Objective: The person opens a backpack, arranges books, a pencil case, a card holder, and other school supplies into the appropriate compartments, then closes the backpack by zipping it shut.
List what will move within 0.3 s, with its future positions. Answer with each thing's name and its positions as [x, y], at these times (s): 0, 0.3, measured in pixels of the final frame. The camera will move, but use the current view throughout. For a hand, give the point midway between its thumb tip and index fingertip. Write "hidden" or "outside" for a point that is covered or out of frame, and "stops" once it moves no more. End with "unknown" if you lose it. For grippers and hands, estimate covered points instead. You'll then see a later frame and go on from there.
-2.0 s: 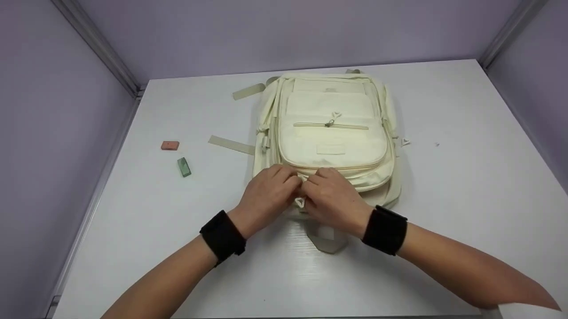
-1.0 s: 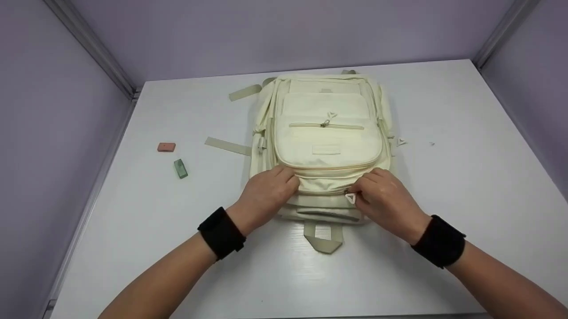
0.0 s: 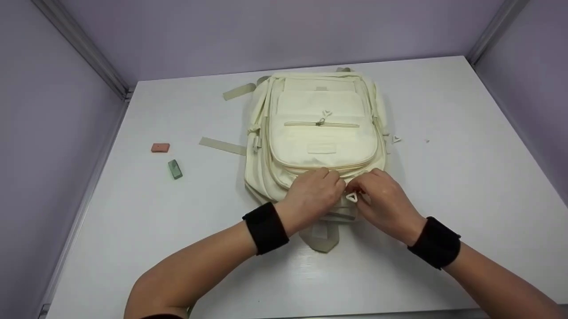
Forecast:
right hand: [354, 191] [367, 188]

